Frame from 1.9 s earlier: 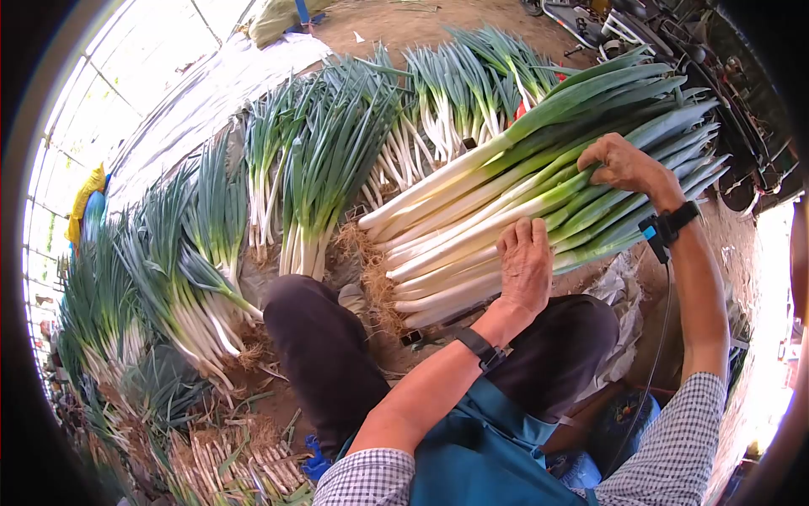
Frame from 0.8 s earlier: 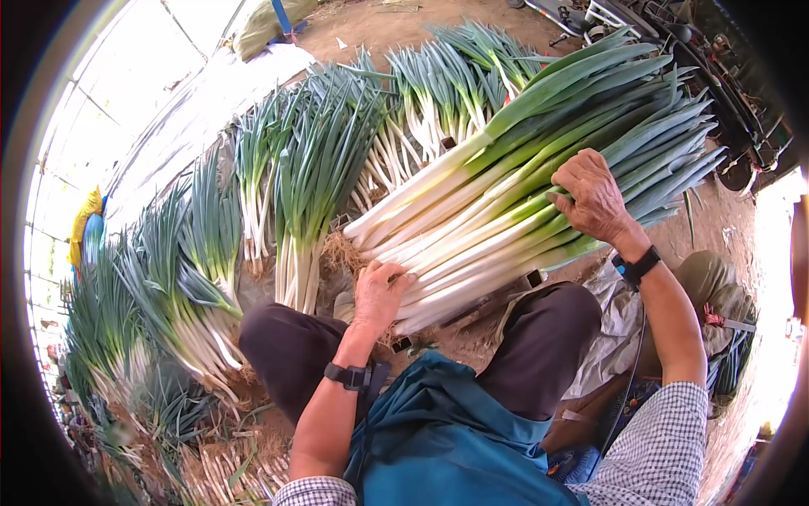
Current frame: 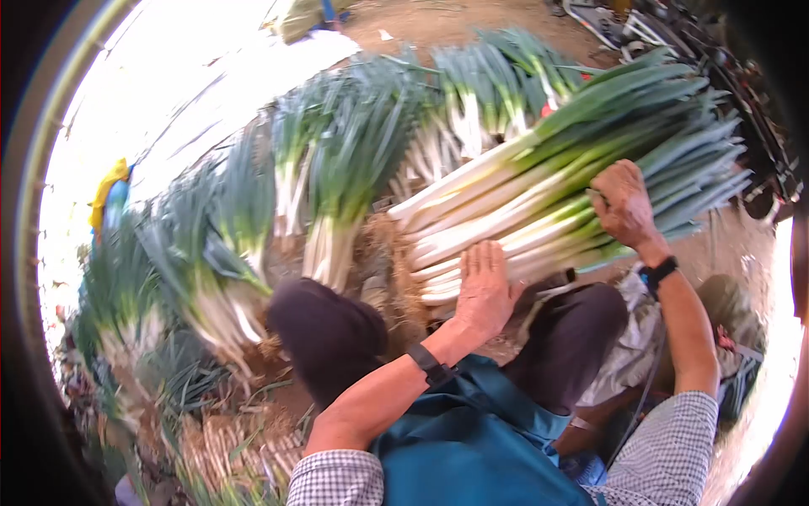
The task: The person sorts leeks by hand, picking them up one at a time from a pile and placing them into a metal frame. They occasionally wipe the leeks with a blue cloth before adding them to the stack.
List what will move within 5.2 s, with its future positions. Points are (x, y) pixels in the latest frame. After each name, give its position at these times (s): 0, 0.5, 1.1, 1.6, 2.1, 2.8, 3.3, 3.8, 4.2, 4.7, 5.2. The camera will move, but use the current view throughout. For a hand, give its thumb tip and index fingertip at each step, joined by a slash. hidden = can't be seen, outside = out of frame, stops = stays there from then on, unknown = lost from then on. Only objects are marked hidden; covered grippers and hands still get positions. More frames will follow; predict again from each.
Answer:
blue cloth: (327, 450) (327, 450) (327, 450) (327, 450) (327, 450) (276, 442) (252, 363) (624, 158) (585, 162) (631, 180) (525, 181)
left hand: (518, 282)/(492, 244) (449, 306)/(441, 267) (442, 311)/(435, 268) (438, 320)/(441, 287) (272, 481)/(274, 484) (282, 448)/(281, 447) (257, 373)/(258, 363) (395, 309)/(396, 298) (436, 294)/(438, 284) (440, 292)/(443, 276) (441, 301)/(440, 281)
right hand: (598, 195)/(601, 188) (667, 215)/(667, 205) (492, 475)/(492, 474) outside (534, 421)/(536, 421) (619, 375)/(619, 376) (293, 403)/(269, 356) (619, 176)/(626, 168) (588, 184)/(586, 162) (629, 179)/(630, 165) (527, 217)/(526, 216)

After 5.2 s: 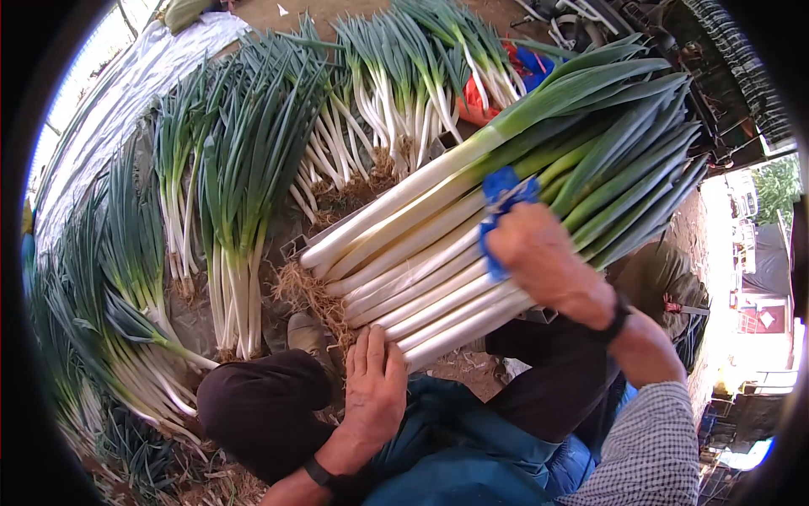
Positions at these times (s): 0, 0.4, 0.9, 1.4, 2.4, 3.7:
blue cloth: (503, 213) (565, 203) (539, 189) (534, 194) (558, 310) (645, 437)
left hand: (400, 369)/(395, 347) (399, 378)/(392, 357) (396, 378)/(393, 358) (394, 383)/(392, 364) (378, 398)/(377, 381) (370, 337)/(358, 330)
right hand: (501, 255)/(499, 253) (553, 234)/(547, 232) (516, 226)/(511, 220) (537, 215)/(530, 215) (581, 325)/(604, 281) (637, 454)/(650, 441)

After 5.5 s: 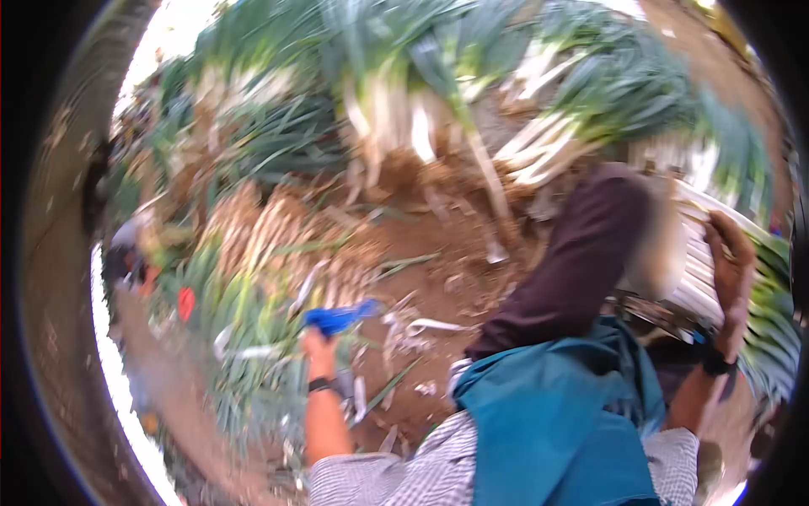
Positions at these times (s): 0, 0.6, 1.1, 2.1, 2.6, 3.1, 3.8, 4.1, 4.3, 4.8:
blue cloth: (339, 316) (312, 277) stops
leek: (469, 130) (469, 130) (469, 130) (454, 121) (454, 116) (534, 161) (575, 116) (577, 167) (564, 188) (637, 180)
left hand: (331, 332)/(323, 327) (515, 210)/(513, 211) (506, 192)/(503, 196) (473, 188)/(475, 187) (471, 220)/(459, 204) (494, 320)/(482, 277) (554, 200)/(545, 187) (520, 250)/(513, 232) (492, 292)/(488, 268) (469, 255)/(467, 238)
right hand: (713, 232)/(715, 215) (764, 299)/(764, 295) (762, 318)/(762, 312) (751, 286)/(749, 284) (771, 213)/(767, 206) (546, 119)/(538, 136) (607, 106)/(581, 104) (635, 105)/(604, 99) (645, 97)/(610, 88) (750, 98)/(734, 90)

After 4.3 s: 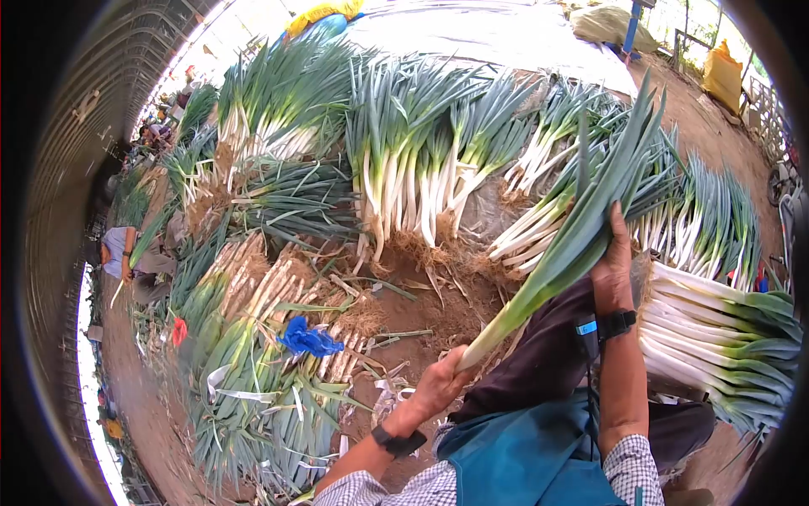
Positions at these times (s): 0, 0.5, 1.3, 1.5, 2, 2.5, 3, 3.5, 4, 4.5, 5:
leek: (546, 278) (612, 267) (613, 229) (596, 234) (608, 241) stops
leek: hidden (549, 205) (549, 205) (549, 205) (556, 207) (571, 187) (626, 207) (759, 297) (725, 310) (748, 327) (721, 347)
left hand: (478, 367)/(476, 347) (460, 334)/(459, 320) (543, 284)/(541, 276) (540, 283)/(536, 280) (506, 241)/(503, 242) (529, 209)/(533, 219) (556, 295)/(557, 277) (687, 297)/(687, 292) (686, 338)/(694, 329) (691, 359)/(700, 348) (685, 364)/(699, 351)
right hand: (618, 201)/(590, 193) (719, 178)/(705, 173) (700, 169)/(700, 172) (714, 200)/(716, 192) (726, 279)/(727, 274) (627, 215)/(622, 198) (662, 187)/(659, 187) (792, 297)/(790, 297) (754, 325)/(758, 309) (772, 341)/(776, 324) (740, 359)/(745, 348)

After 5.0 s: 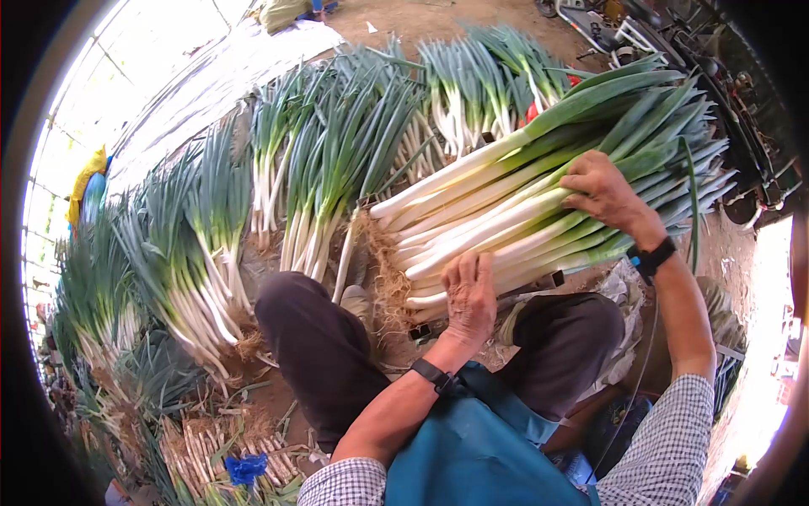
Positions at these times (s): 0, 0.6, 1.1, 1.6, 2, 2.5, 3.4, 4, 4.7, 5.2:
leek: (544, 202) (571, 202) (568, 199) (571, 199) (563, 208) (540, 216) stops
leek: hidden hidden hidden hidden hidden hidden (229, 249) (229, 249) (233, 243) (237, 229)
left hand: (485, 278)/(489, 253) (485, 268)/(475, 237) (486, 266)/(473, 235) (487, 267)/(475, 237) (485, 265)/(477, 241) (408, 246)/(397, 222) (226, 339)/(230, 343) (231, 346)/(221, 344) (234, 287)/(229, 285) (241, 276)/(243, 282)
right hand: (570, 206)/(568, 190) (693, 200)/(683, 200) (668, 115)/(674, 105) (594, 176)/(610, 183) (598, 183)/(606, 187) (575, 182)/(582, 187) (596, 173)/(601, 179) (604, 173)/(607, 178) (633, 187)/(631, 182) (628, 188)/(626, 185)

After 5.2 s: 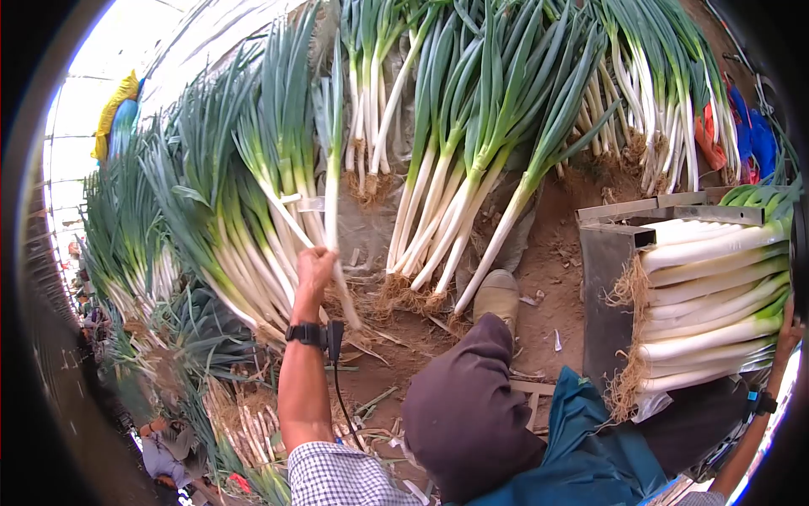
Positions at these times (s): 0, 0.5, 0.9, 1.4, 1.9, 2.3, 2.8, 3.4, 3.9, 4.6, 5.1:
leek: (332, 177) (330, 242) (365, 416) (434, 451) (521, 393) hidden (773, 302) (762, 307) (752, 306) (744, 308) (744, 308)
left hand: (338, 252)/(338, 258) (354, 348)/(359, 336) outside/(378, 500) outside/(439, 490) outside/(444, 490) outside/(507, 493) (673, 348)/(675, 334) (709, 353)/(713, 330) (703, 351)/(706, 328) (360, 317)/(362, 315) (341, 259)/(342, 265)

